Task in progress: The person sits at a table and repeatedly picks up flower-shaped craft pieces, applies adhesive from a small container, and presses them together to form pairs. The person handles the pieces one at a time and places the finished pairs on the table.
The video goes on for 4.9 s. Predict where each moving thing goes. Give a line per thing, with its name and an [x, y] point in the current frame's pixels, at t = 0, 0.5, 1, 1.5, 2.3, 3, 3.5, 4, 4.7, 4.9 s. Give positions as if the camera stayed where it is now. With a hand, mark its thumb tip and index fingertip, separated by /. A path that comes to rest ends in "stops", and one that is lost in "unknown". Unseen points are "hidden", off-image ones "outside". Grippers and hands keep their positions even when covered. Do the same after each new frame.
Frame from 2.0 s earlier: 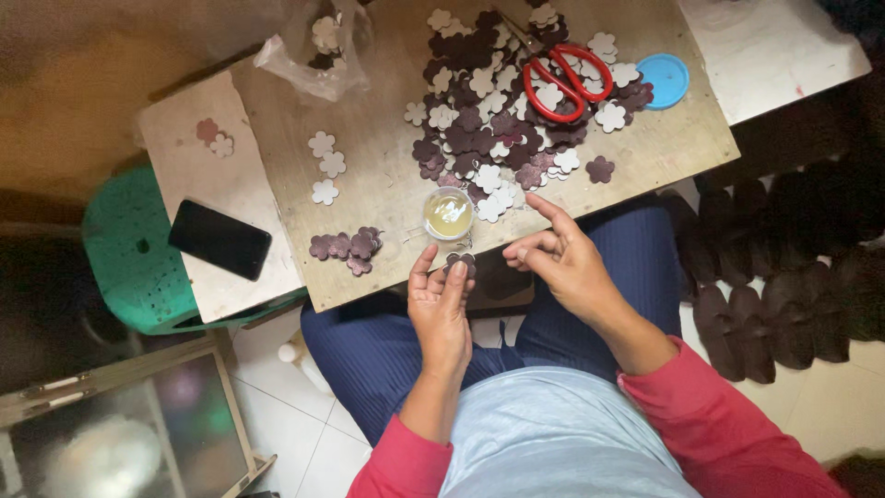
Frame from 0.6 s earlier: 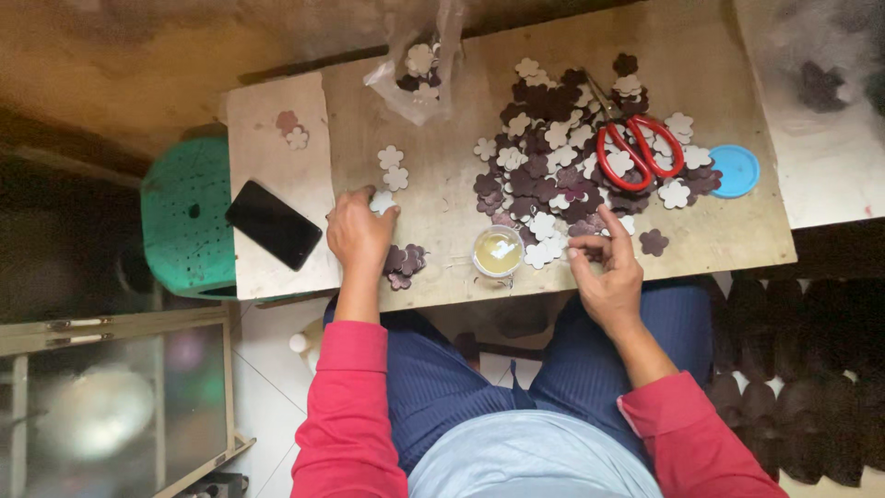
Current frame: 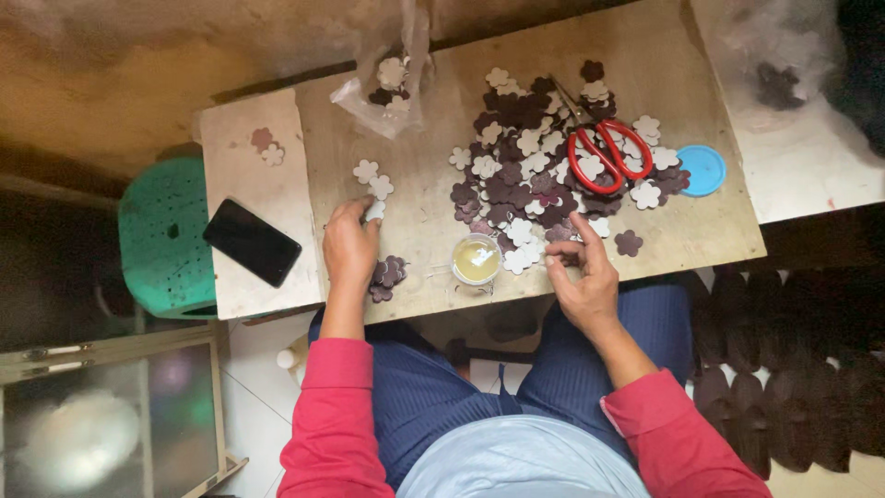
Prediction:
white and brown flower cutout: [375, 210] [373, 211] [370, 212] [371, 211] [431, 230] [409, 231] stops
left hand: [377, 220]/[370, 197] [376, 223]/[368, 197] [377, 224]/[365, 197] [368, 217]/[362, 197] [417, 230]/[415, 209] [438, 254]/[432, 230] [453, 297]/[453, 285] [443, 300]/[443, 284] [445, 301]/[432, 267] [457, 305]/[447, 267]
right hand: [551, 260]/[575, 214] [547, 249]/[575, 207] [514, 243]/[534, 182] [545, 238]/[573, 193] [551, 247]/[573, 204] [530, 265]/[552, 212] [468, 300]/[480, 256] [458, 297]/[477, 263] [490, 321]/[487, 300] [502, 324]/[478, 301]

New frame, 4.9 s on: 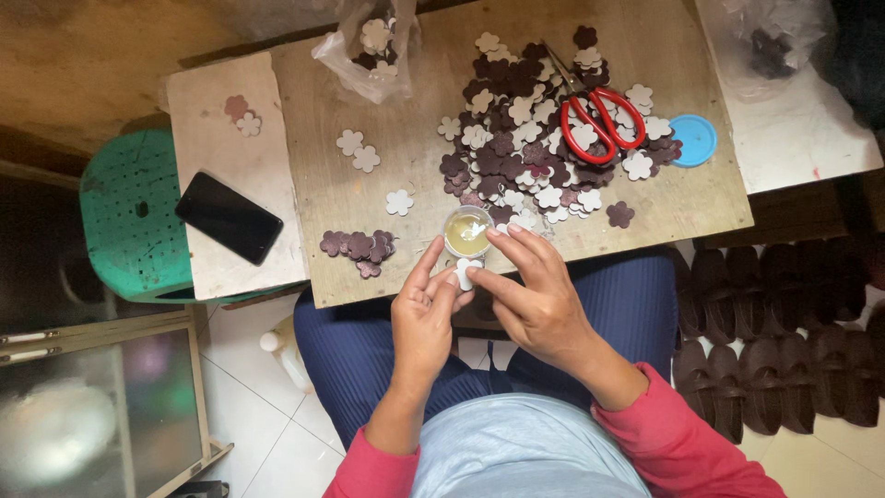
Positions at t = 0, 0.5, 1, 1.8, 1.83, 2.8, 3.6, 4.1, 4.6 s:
white and brown flower cutout: [365, 158] [365, 158] [365, 158] [379, 145] [390, 161] [501, 291] [514, 298] [511, 298] [507, 296]
white and brown flower cutout: [467, 273] [468, 277] [488, 275] [520, 269] [524, 271] [550, 295] [520, 303] [513, 301] [508, 299]
left hand: [451, 278]/[439, 239] [451, 277]/[435, 241] [464, 260]/[466, 236] [367, 147]/[365, 144] [380, 162]/[380, 159] [477, 283]/[488, 283] [492, 293]/[508, 291] [509, 303]/[505, 289] [501, 303]/[498, 292]
right hand: [499, 294]/[474, 271] [514, 291]/[488, 268] [510, 274]/[524, 234] [538, 271]/[562, 209] [541, 273]/[563, 211] [569, 293]/[585, 210] [537, 300]/[564, 215] [531, 302]/[559, 218] [522, 309]/[553, 222]

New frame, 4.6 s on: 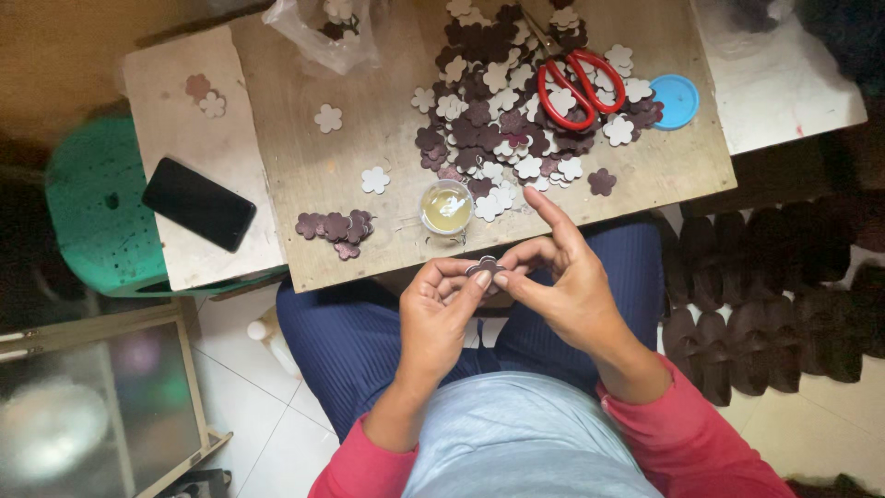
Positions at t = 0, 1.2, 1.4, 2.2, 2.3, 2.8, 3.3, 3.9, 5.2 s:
small clear glue cup: [447, 206] [447, 206] [447, 206] [448, 205] [446, 206] [482, 217] stops
white and brown flower cutout: [485, 270] [484, 279] [419, 242] [353, 221] stops
white and brown flower cutout: [487, 273] [485, 280] [419, 243] [353, 221] stops
white and brown flower cutout: hidden hidden hidden hidden hidden hidden [491, 235] [437, 245] [464, 256]
left hand: [481, 277]/[478, 267] [490, 288]/[480, 264] [418, 251]/[406, 232] [437, 234]/[418, 204] [450, 240]/[413, 197] [499, 244]/[442, 183] [483, 241]/[477, 225] [435, 249]/[431, 230] [452, 263]/[438, 223]
right hand: [501, 282]/[530, 191] [497, 280]/[523, 195] [516, 255]/[560, 169] [500, 212]/[517, 140] [502, 213]/[522, 141] [521, 204]/[551, 136] [505, 241]/[529, 171] [467, 252]/[483, 214] [492, 279]/[467, 254]

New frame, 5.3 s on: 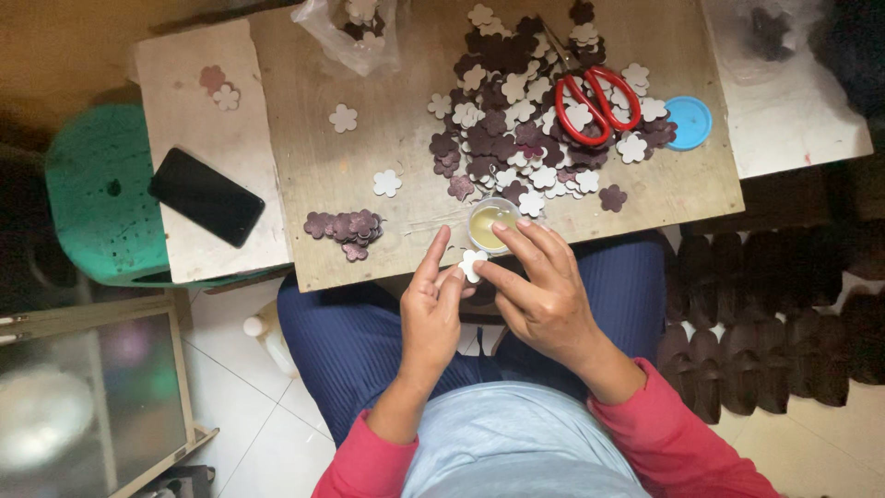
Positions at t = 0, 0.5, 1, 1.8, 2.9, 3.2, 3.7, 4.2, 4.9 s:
white and brown flower cutout: [343, 118] [343, 118] [343, 118] hidden [503, 279] [501, 281] [503, 278] stops
white and brown flower cutout: [473, 264] [473, 265] [484, 277] [506, 257] [511, 281] [508, 284] [507, 280] stops
left hand: [459, 270]/[445, 228] [457, 268]/[439, 225] [471, 275]/[464, 234] [339, 107]/[342, 107] [471, 265]/[503, 262] [473, 266]/[503, 263] [501, 282]/[506, 263] [495, 277]/[498, 259] [496, 279]/[500, 260]
right hand: [501, 288]/[480, 264] [510, 289]/[491, 271] [500, 277]/[508, 238] [527, 261]/[549, 207] [533, 279]/[547, 205] [532, 280]/[545, 205] [529, 280]/[545, 204] [516, 283]/[540, 212] [512, 288]/[536, 211]

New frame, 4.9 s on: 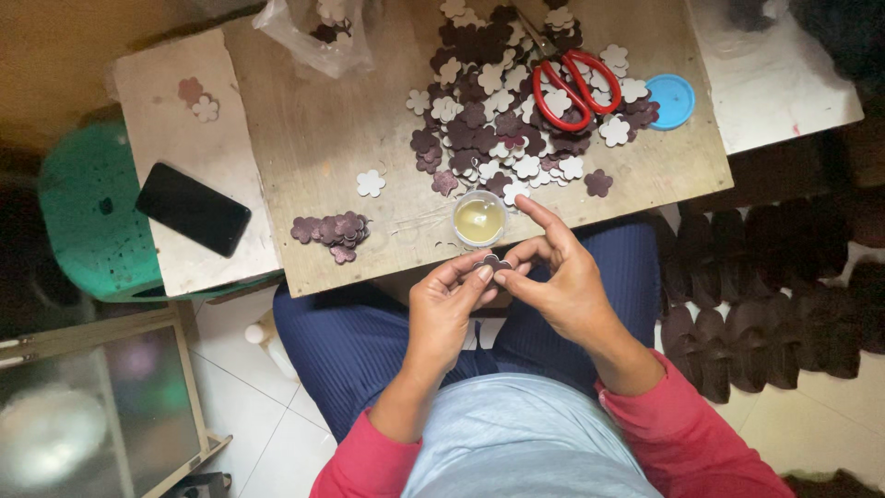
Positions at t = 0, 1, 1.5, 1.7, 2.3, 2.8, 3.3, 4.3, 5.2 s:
white and brown flower cutout: [371, 183] [371, 183] [374, 176] [380, 182] [401, 201] [427, 224] stops
white and brown flower cutout: [494, 266] [415, 236] hidden hidden hidden [352, 206] stops
white and brown flower cutout: [495, 267] [416, 236] hidden hidden hidden [352, 206] stops
left hand: [485, 272]/[488, 252] [412, 240]/[401, 215] [387, 193]/[382, 177] [385, 183]/[381, 186] [382, 192]/[387, 190] [393, 201]/[383, 183] [462, 173]/[459, 155] [405, 191]/[385, 139] [463, 227]/[423, 169]
right hand: [499, 280]/[520, 200] [512, 259]/[534, 187] [501, 247]/[509, 202] [484, 253]/[496, 212] [465, 251]/[482, 216] [473, 254]/[492, 216] [482, 266]/[505, 235] [514, 239]/[502, 216] [503, 253]/[488, 232]

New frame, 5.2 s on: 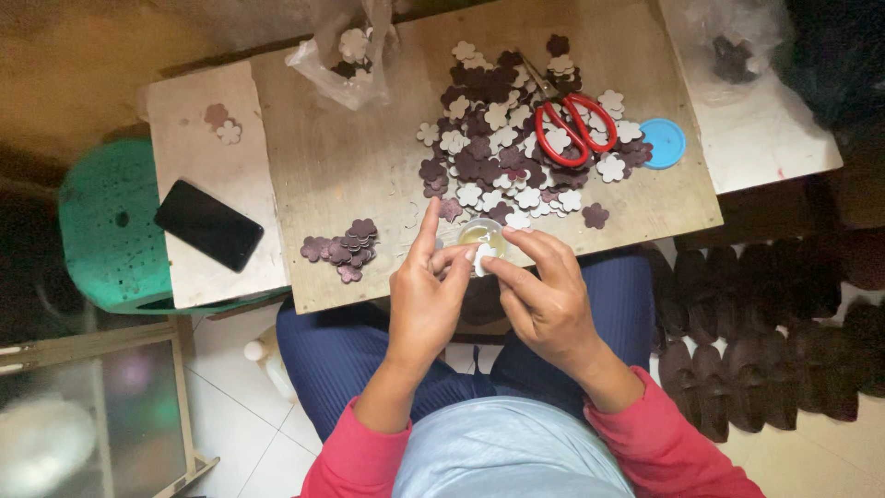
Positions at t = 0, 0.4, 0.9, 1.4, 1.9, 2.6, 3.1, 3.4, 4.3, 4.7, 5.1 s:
white and brown flower cutout: [432, 249] [432, 249] [432, 249] [432, 249] [433, 247] [475, 297] [480, 312] [481, 308] [481, 303] [492, 288] [491, 288]
white and brown flower cutout: [483, 259] [480, 260] [481, 265] [495, 265] [488, 271] [482, 305] [483, 318] [484, 311] [483, 304] [492, 289] [492, 289]
left hand: [466, 253]/[431, 198] [466, 255]/[430, 204] [467, 257]/[437, 211] [420, 238]/[416, 220] [437, 256]/[424, 238] [449, 282]/[479, 275] [456, 285]/[487, 286] [484, 321]/[485, 278] [482, 312]/[467, 256] [486, 296]/[456, 247] [484, 297]/[460, 252]
right hand: [504, 279]/[490, 259] [504, 281]/[488, 259] [523, 281]/[528, 246] [514, 268]/[539, 226] [507, 272]/[527, 221] [499, 302]/[513, 218] [495, 312]/[499, 225] [498, 313]/[502, 225] [497, 308]/[520, 223] [508, 292]/[533, 223] [509, 291]/[534, 220]

